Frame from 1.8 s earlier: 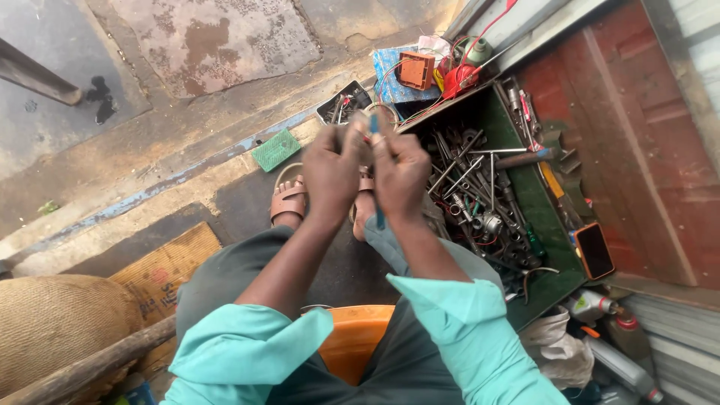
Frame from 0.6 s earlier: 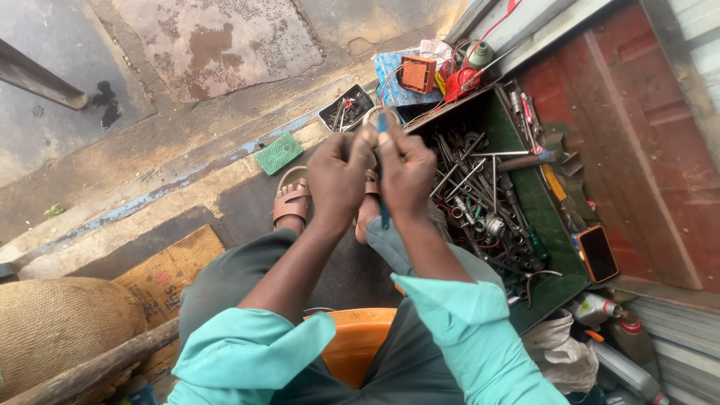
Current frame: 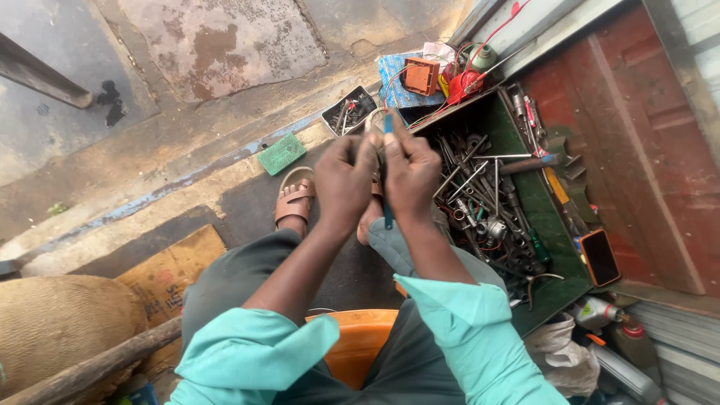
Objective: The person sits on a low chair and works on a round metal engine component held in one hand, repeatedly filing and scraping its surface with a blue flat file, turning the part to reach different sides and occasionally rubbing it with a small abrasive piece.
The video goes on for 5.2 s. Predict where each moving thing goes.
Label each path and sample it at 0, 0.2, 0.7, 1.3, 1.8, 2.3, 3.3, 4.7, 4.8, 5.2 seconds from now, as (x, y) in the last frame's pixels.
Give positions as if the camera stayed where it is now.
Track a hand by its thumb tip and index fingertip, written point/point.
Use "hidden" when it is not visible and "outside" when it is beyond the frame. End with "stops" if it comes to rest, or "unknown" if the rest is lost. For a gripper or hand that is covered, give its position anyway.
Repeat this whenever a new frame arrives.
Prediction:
blue flat file blade: (388, 171) (380, 173) (389, 175) (387, 165) (379, 159) (389, 155) (377, 164) (397, 136) (383, 134) (377, 138)
round metal engine component: (376, 138) (366, 136) (370, 145) (367, 140) (365, 131) (372, 137) (360, 130) (350, 119) (352, 119) (361, 125)
left hand: (370, 135)/(369, 153) (365, 135)/(365, 148) (361, 136)/(362, 151) (352, 130)/(368, 149) (354, 126)/(365, 132) (360, 130)/(364, 134) (353, 128)/(360, 136) (336, 118)/(352, 139) (340, 119)/(357, 132) (350, 124)/(357, 130)
right hand: (384, 143)/(389, 120) (383, 141)/(387, 117) (391, 140)/(397, 115) (381, 141)/(391, 111) (379, 146)/(394, 111) (384, 140)/(389, 111) (380, 147)/(383, 118) (414, 136)/(396, 134) (393, 145)/(388, 131) (371, 149)/(380, 111)

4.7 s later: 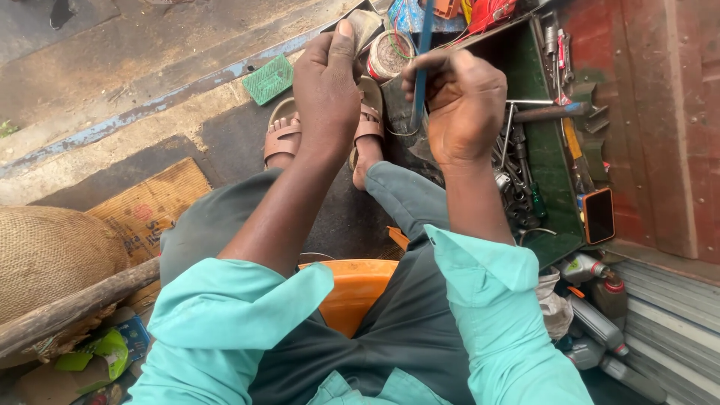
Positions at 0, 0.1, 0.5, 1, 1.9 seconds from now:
blue flat file blade: (423, 56) (403, 53) (393, 60) (381, 67) (380, 67)
round metal engine component: (360, 32) (363, 30) (373, 41) (358, 37) (359, 37)
left hand: (342, 28)/(360, 60) (347, 29)/(367, 51) (360, 37)/(368, 48) (351, 35)/(363, 51) (347, 38)/(362, 58)
right hand: (447, 56)/(422, 54) (415, 68)/(410, 49) (384, 74)/(400, 21) (384, 76)/(393, 29) (381, 76)/(386, 29)

